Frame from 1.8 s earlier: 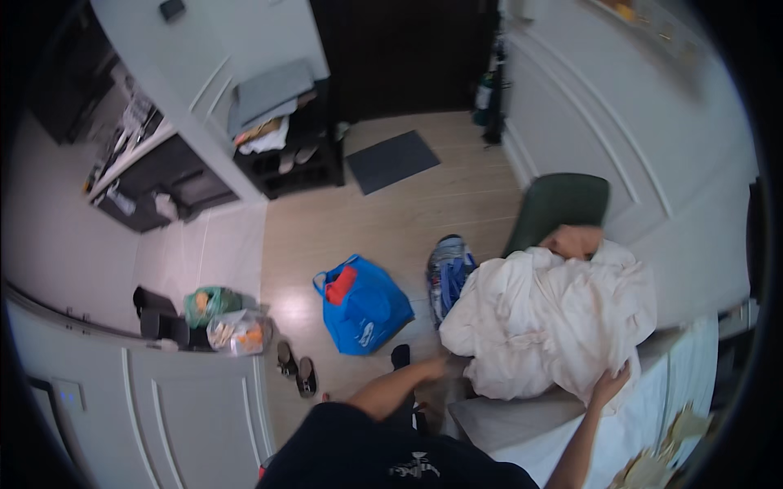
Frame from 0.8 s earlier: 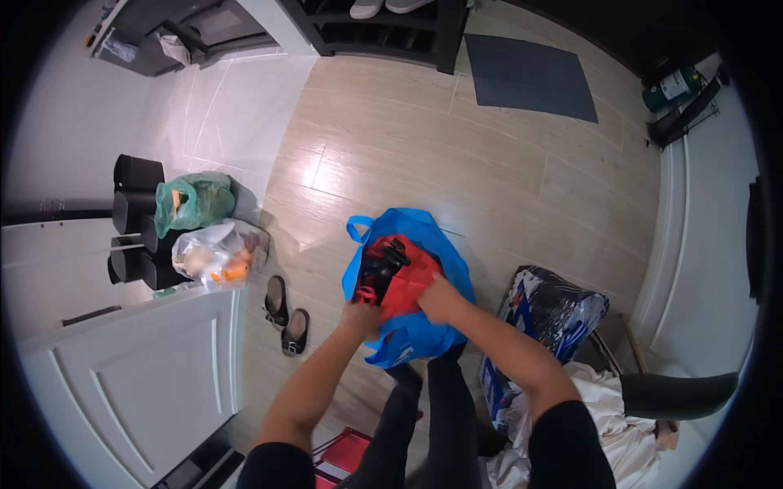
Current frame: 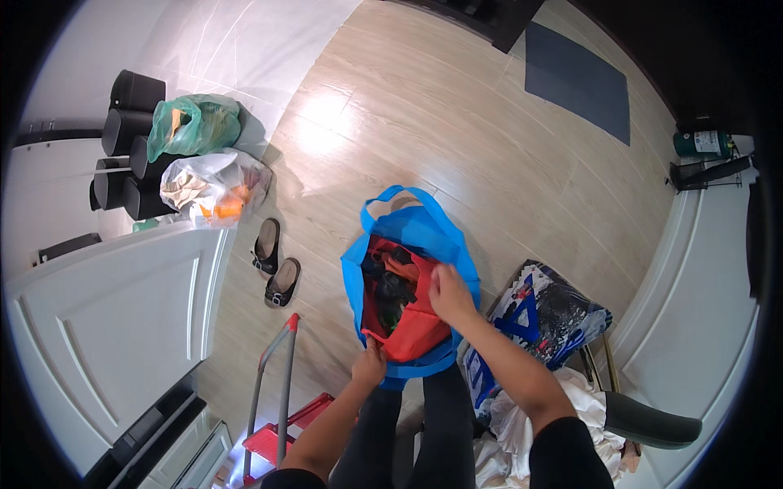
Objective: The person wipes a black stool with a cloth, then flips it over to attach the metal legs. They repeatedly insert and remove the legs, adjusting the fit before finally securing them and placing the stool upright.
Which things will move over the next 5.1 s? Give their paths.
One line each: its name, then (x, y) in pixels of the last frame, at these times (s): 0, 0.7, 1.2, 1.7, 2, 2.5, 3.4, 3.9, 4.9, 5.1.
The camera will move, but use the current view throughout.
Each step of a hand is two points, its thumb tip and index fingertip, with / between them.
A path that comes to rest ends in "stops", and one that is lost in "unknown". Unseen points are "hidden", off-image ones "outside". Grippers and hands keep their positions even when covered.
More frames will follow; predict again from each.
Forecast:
blue tote bag: (411, 284) (413, 306) (468, 261) (465, 267) (465, 268) (429, 266) hidden hidden hidden hidden
red fabric bag: (404, 300) (422, 334) (475, 272) (474, 273) (469, 277) (465, 255) hidden hidden hidden hidden
orange cleaning cloth: (399, 265) (399, 265) (399, 265) (492, 280) (486, 299) (493, 336) (179, 367) (183, 428) outside outside
red step ladder: (284, 413) (284, 413) (284, 413) (284, 413) (284, 413) (254, 444) (261, 487) outside hidden hidden
left hand: (383, 350)/(373, 340) (373, 312)/(363, 306) (414, 290)/(411, 284) (401, 304)/(401, 286) (413, 317)/(408, 295) (215, 475)/(199, 462) outside outside outside outside
right hand: (433, 284)/(436, 273) (486, 327)/(483, 324) (539, 261)/(539, 254) (502, 287)/(511, 274) (501, 316)/(498, 294) (497, 358)/(505, 335) (165, 406)/(168, 382) (173, 443)/(178, 444) outside outside

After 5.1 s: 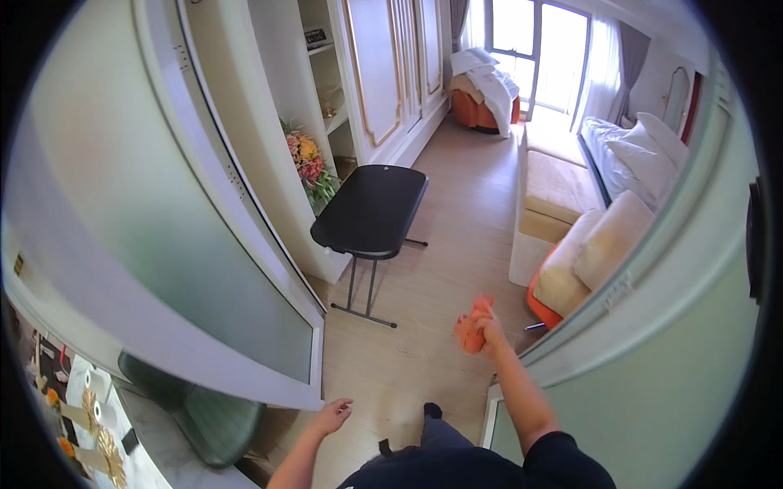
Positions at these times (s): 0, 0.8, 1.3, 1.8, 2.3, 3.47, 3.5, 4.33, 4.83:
orange cleaning cloth: (473, 326) (379, 235) (347, 245) (340, 252) (367, 207) (366, 198) (367, 200) (358, 241) (352, 250)
black folding table with metal legs: (372, 211) (370, 201) (377, 206) (379, 216) (373, 212) (369, 215) (370, 215) (376, 214) (385, 227)
left hand: (351, 412)/(351, 403) (344, 276)/(352, 279) (355, 286)/(361, 295) (360, 301)/(367, 312) (360, 289)/(368, 300) (361, 283)/(371, 292) (361, 283)/(371, 292) (361, 296)/(366, 305) (356, 316)/(359, 330)
right hand: (474, 326)/(475, 301) (381, 238)/(378, 233) (350, 243)/(340, 241) (342, 249)/(332, 247) (367, 210)/(363, 209) (360, 207)/(358, 207) (360, 207)/(358, 208) (361, 237)/(355, 238) (355, 241)/(342, 239)

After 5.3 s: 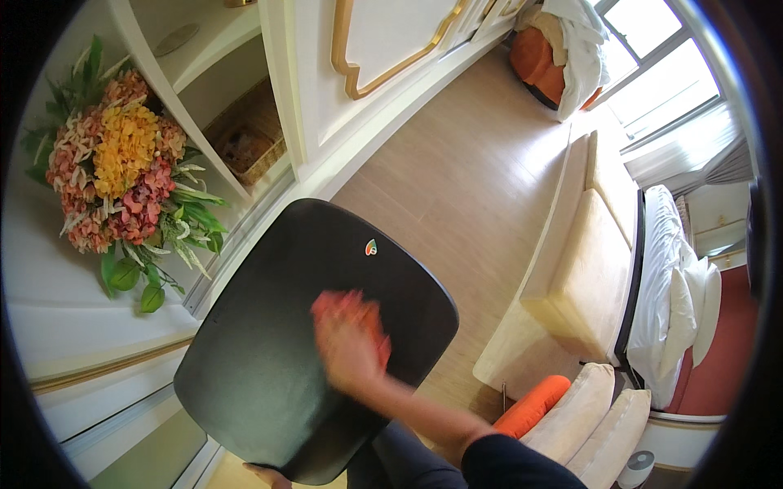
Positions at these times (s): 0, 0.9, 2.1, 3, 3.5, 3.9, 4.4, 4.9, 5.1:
orange cleaning cloth: (351, 325) (317, 315) (246, 273) (351, 375) (464, 345) (446, 477) outside outside (365, 476)
black folding table with metal legs: (314, 340) (318, 338) (314, 338) (314, 337) (314, 368) (306, 421) (254, 464) (313, 452) (323, 433)
left hand: (246, 459)/(249, 448) (242, 461)/(253, 448) (252, 460)/(262, 444) (247, 456)/(257, 439) (232, 463)/(241, 450) (231, 459)/(240, 448) (224, 471)/(224, 457) outside/(285, 468) (326, 479)/(298, 456)
right hand: (362, 331)/(352, 302) (304, 352)/(301, 323) (232, 309)/(227, 275) (352, 403)/(344, 381) (446, 338)/(426, 320) outside/(409, 473) outside outside/(355, 488) outside/(363, 470)

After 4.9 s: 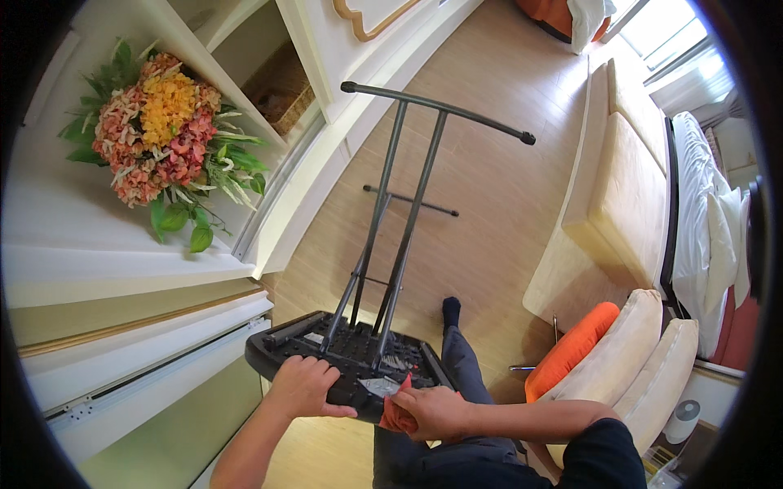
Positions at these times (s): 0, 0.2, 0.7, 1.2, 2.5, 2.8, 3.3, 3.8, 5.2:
orange cleaning cloth: (399, 410) (410, 394) (418, 368) (473, 138) (429, 292) (408, 301) (406, 297) (411, 306) (431, 316)
black folding table with metal legs: (352, 361) (364, 347) (377, 327) (379, 327) (377, 341) (373, 345) (373, 345) (367, 346) (370, 335)
left hand: (354, 413)/(324, 384) (368, 398)/(340, 375) (366, 375)/(367, 354) (366, 381)/(373, 360) (368, 391)/(373, 374) (372, 373)/(373, 363) (366, 371)/(368, 363) (367, 368)/(369, 361) (367, 382)/(371, 375)
right hand: (412, 429)/(397, 401) (420, 409)/(407, 386) (429, 374)/(417, 358) (468, 122)/(467, 115) (412, 306)/(400, 302) (388, 312)/(382, 304) (391, 312)/(390, 309) (386, 305)/(388, 305) (407, 305)/(399, 304)

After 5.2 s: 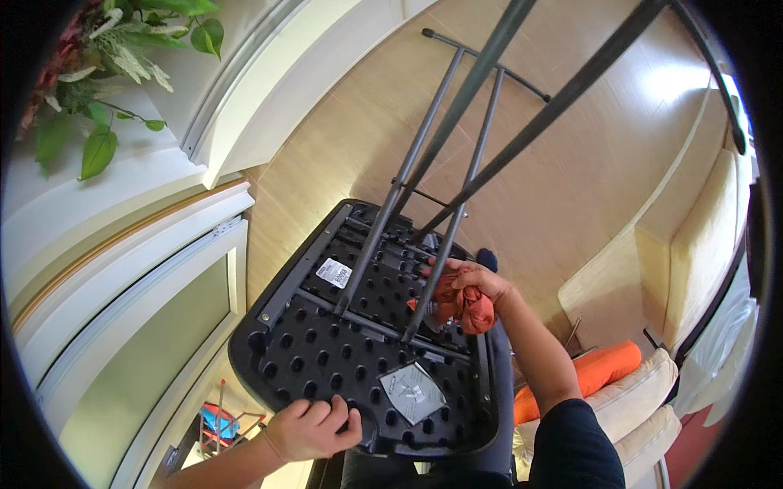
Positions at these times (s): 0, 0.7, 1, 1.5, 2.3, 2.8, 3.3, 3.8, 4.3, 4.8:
orange cleaning cloth: (469, 306) (682, 175) (574, 120) (650, 396) (618, 270) (613, 304) (618, 223) stops
black folding table with metal legs: (371, 328) (401, 340) (422, 368) (457, 320) (645, 215) (617, 175) (581, 149) (559, 141) stops
left hand: (342, 422)/(351, 417) (334, 420)/(348, 394) (329, 417)/(299, 391) (341, 348)/(310, 327) (521, 291)/(514, 272) (442, 255)/(430, 242) (575, 219)/(580, 173) (561, 213)/(555, 191) (561, 221)/(555, 197) (563, 220)/(557, 195)
right hand: (442, 281)/(430, 268) (675, 132)/(655, 87) (550, 32)/(542, 46) (674, 284)/(645, 294) (556, 277)/(567, 262) (612, 280)/(611, 274) (606, 204)/(607, 200) (564, 137)/(565, 137) (563, 134)/(562, 142) (566, 145)/(572, 135)

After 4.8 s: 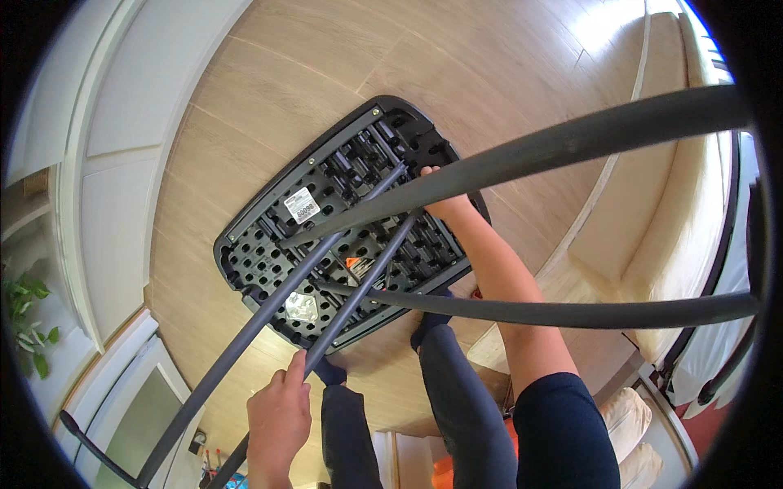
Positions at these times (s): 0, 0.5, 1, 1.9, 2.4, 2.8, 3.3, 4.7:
black folding table with metal legs: (352, 226) (357, 222) (353, 225) (351, 230) (344, 226) (336, 234) (324, 240) (346, 233)
right hand: (413, 196)/(425, 175) (414, 186)/(421, 183) (412, 192)/(416, 181) (405, 190)/(409, 189) (412, 186)/(422, 183) (434, 190)/(425, 185) (413, 182)/(421, 176) (439, 180)/(440, 179)

